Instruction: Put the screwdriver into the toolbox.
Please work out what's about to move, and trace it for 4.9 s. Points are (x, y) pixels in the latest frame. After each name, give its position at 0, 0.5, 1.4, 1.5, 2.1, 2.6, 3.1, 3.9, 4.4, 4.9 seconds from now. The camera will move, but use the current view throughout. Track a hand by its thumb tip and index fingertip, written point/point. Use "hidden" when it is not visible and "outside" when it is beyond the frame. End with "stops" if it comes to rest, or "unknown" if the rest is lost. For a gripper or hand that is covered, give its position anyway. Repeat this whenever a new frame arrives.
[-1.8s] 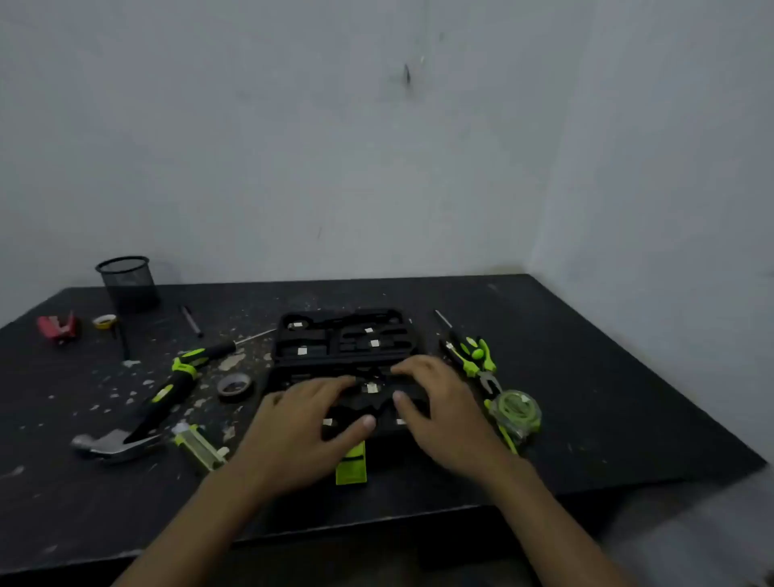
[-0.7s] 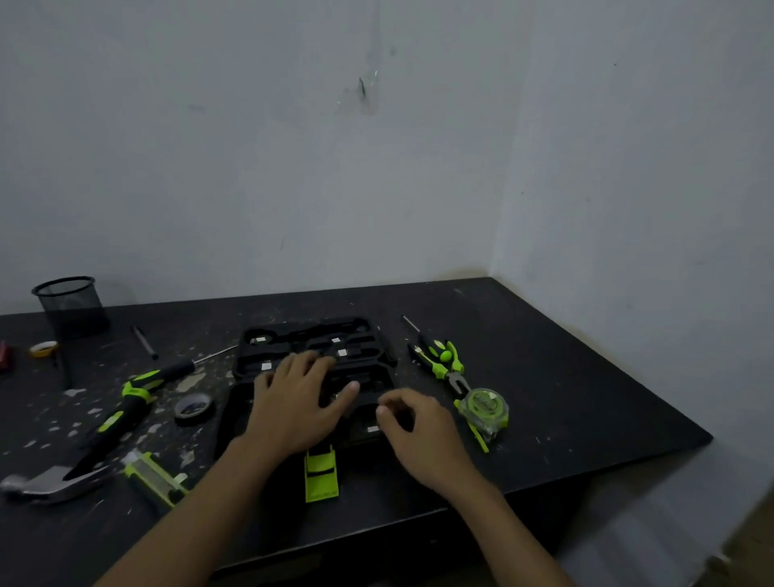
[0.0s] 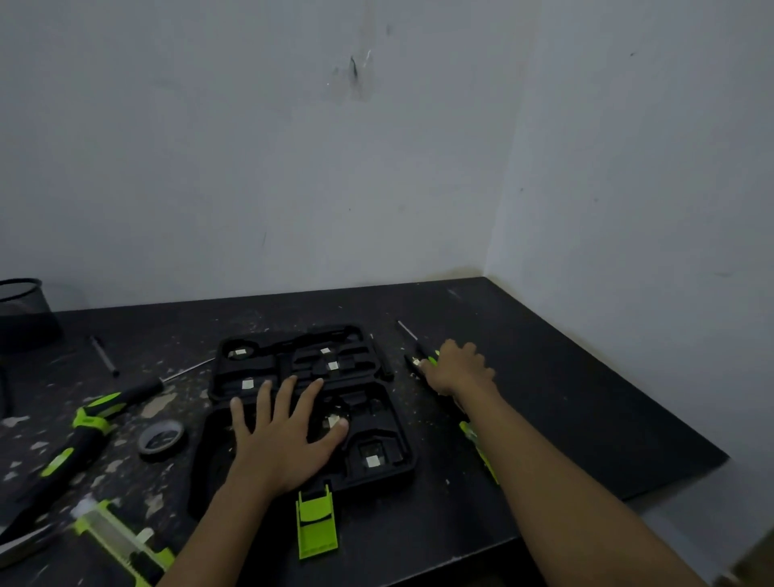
black and green screwdriver: (423, 347) (423, 340) (328, 369) (323, 371) (303, 379) (296, 381) (292, 384) (306, 381) stops
black and green screwdriver: (151, 387) (151, 387) (151, 387) (151, 387) (151, 387) (151, 387) (151, 387) (151, 387) (150, 388) (187, 315)
left hand: (344, 417)/(317, 372) (342, 417)/(314, 372) (329, 406)/(263, 377) (329, 408)/(263, 377) (323, 409)/(271, 376) (323, 410)/(276, 373) (321, 415)/(288, 376) (186, 385)/(174, 376) (146, 396)/(137, 389) (173, 332)/(174, 319)
right hand: (422, 360)/(450, 349) (429, 344)/(442, 346) (361, 364)/(360, 352) (356, 367)/(354, 355) (305, 373)/(311, 360) (305, 375)/(319, 388) (301, 373)/(320, 387) (299, 381)/(317, 372) stops

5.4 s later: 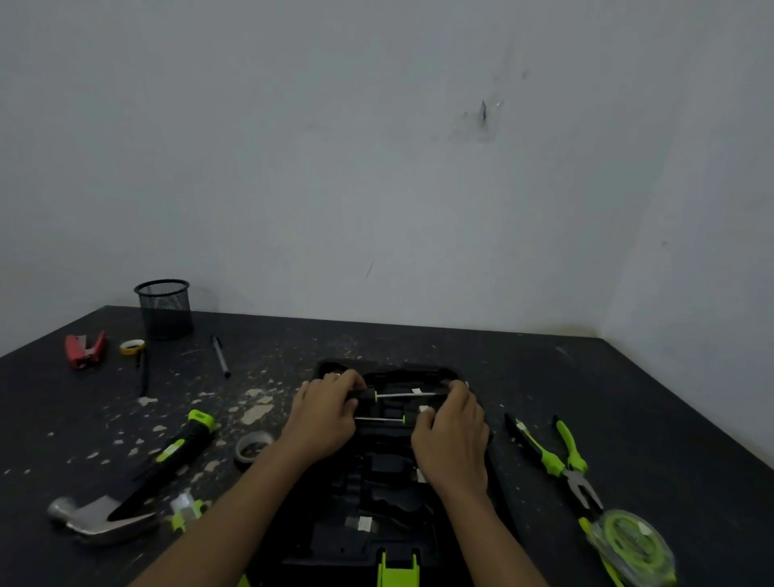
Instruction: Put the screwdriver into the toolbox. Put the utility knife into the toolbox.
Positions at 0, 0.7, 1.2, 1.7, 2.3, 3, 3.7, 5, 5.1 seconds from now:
green and black utility knife: (193, 520) (193, 520) (193, 520) (193, 520) (193, 520) (193, 520) (193, 520) outside outside
left hand: (353, 398)/(362, 385) (358, 400)/(369, 388) (364, 394)/(374, 390) (370, 399)/(378, 393) (371, 401)/(382, 389) (391, 414)/(383, 395) (397, 426)/(382, 391) (205, 576)/(264, 525) (209, 574)/(266, 526)
right hand: (430, 407)/(450, 383) (426, 407)/(421, 400) (421, 409)/(418, 404) (414, 410)/(410, 413) (428, 420)/(435, 422) (425, 420)/(430, 429) (416, 412)/(420, 418) (324, 469)/(335, 419) (325, 470)/(335, 420)

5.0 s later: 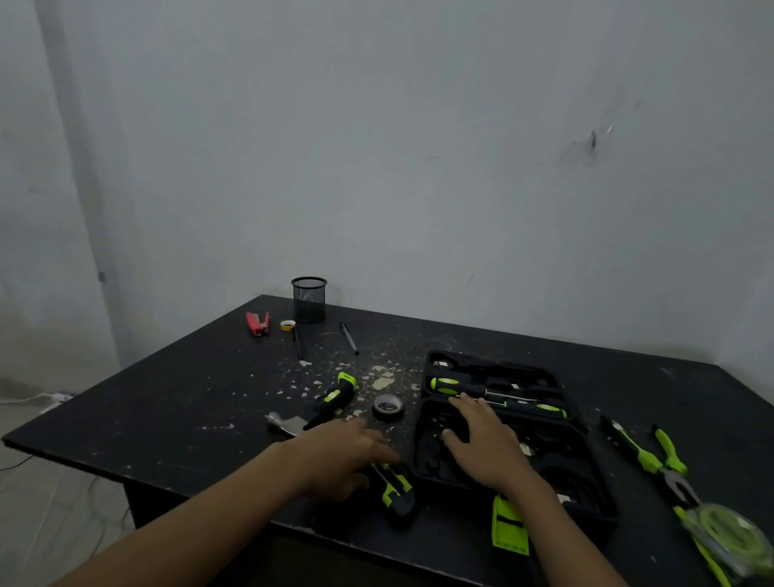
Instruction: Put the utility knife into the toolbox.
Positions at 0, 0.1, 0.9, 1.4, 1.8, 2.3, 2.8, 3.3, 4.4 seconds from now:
green and black utility knife: (385, 479) (389, 481) (445, 428) (511, 383) (520, 362) (511, 372) stops
left hand: (367, 476)/(403, 454) (369, 476)/(405, 455) (435, 436)/(460, 405) (506, 390)/(520, 362) (490, 368)/(492, 350) (481, 370)/(484, 356) (486, 371)/(486, 362) (485, 371)/(487, 363) (489, 368)/(482, 374)
right hand: (444, 426)/(450, 392) (444, 427)/(450, 393) (497, 422)/(487, 407) (539, 377)/(528, 380) (565, 357)/(554, 353) (530, 372)/(544, 364) (537, 375)/(539, 373) (533, 377)/(533, 365) (518, 376)/(530, 380)

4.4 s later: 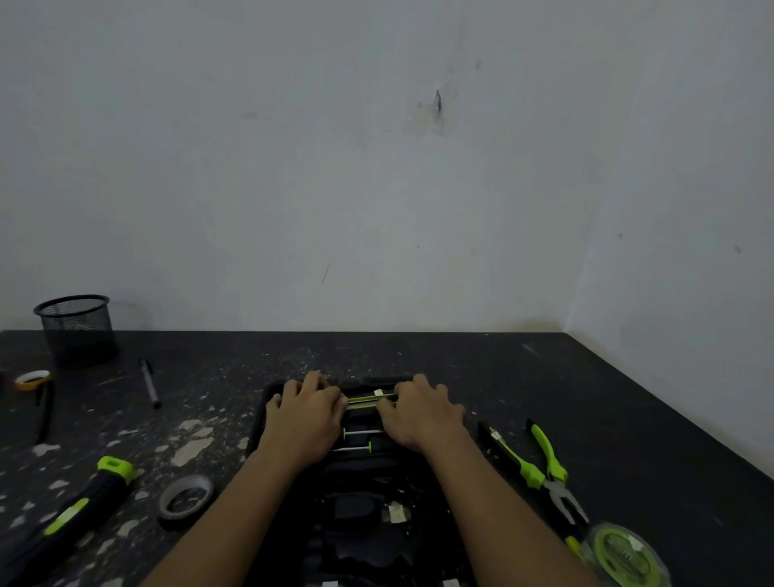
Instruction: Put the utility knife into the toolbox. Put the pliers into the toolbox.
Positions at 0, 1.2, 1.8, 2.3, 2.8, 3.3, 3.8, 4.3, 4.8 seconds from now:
green and black utility knife: (369, 401) (372, 400) (372, 401) (386, 400) (368, 404) stops
left hand: (346, 395)/(340, 401) (338, 395)/(332, 394) (338, 394)/(332, 395) (398, 418)/(381, 426) (362, 505)/(356, 452) (355, 501)/(355, 452) (362, 511)/(348, 437) (364, 473)/(339, 417) (365, 470)/(339, 422)
right hand: (382, 398)/(399, 396) (391, 405)/(404, 405) (392, 404)/(397, 389) (397, 401)/(406, 393) (411, 438)/(421, 413) (471, 447)/(467, 454) (468, 447)/(474, 436) (416, 440)/(407, 419) (407, 437)/(398, 422)

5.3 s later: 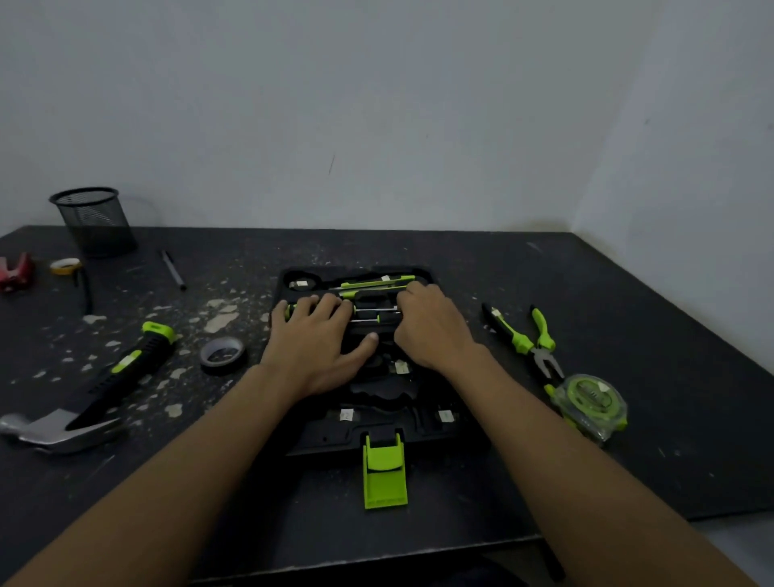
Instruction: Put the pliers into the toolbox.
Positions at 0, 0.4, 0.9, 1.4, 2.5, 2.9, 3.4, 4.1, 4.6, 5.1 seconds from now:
green-handled pliers: (532, 344) (532, 344) (532, 344) (532, 344) (532, 344) (532, 344) (508, 330) (507, 280) (442, 286) (384, 358)
left hand: (375, 335)/(349, 309) (374, 335)/(359, 306) (380, 334)/(356, 316) (380, 333)/(350, 313) (416, 314)/(416, 293) (420, 333)/(416, 301) (422, 333)/(418, 302) (421, 328)/(417, 299) (355, 246)/(369, 254) (370, 379)/(362, 307)
right hand: (408, 319)/(404, 309) (409, 323)/(402, 309) (402, 315)/(392, 310) (403, 311)/(388, 309) (428, 296)/(417, 292) (440, 296)/(444, 292) (490, 335)/(536, 312) (483, 288)/(514, 242) (427, 308)/(439, 254) (400, 354)/(373, 305)

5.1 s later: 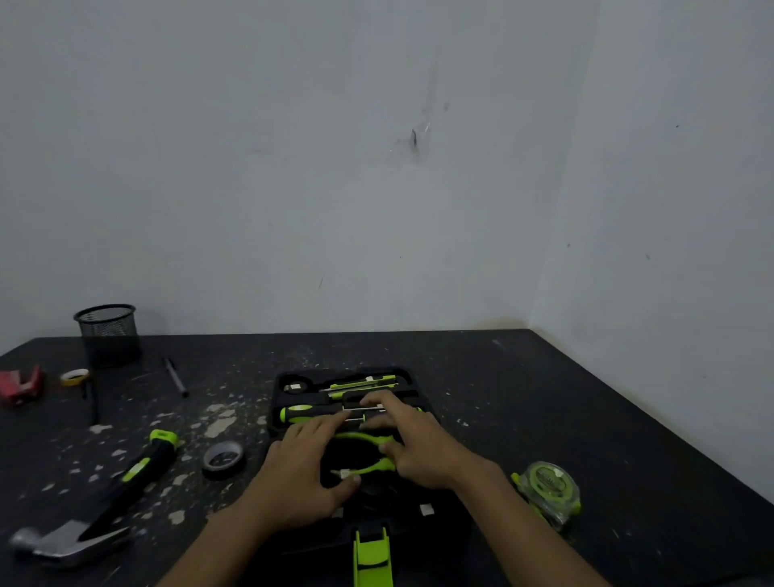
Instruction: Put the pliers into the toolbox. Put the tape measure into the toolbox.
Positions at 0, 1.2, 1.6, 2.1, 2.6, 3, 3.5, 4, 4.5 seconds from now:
green tape measure: (550, 490) (550, 490) (550, 490) (550, 490) (550, 490) (550, 490) (550, 490) (535, 500) (535, 510)
left hand: (359, 475)/(351, 407) (357, 471)/(352, 430) (357, 461)/(350, 441) (352, 462)/(347, 441) (358, 460)/(360, 433) (394, 481)/(369, 454) (378, 495)/(353, 459) (383, 523)/(358, 476) (383, 542)/(360, 508)
right hand: (385, 449)/(361, 405) (382, 443)/(385, 440) (383, 441)/(383, 439) (382, 446)/(385, 438) (387, 446)/(389, 444) (418, 444)/(430, 470) (502, 492)/(522, 477) (504, 516)/(510, 501) (513, 504)/(514, 499)

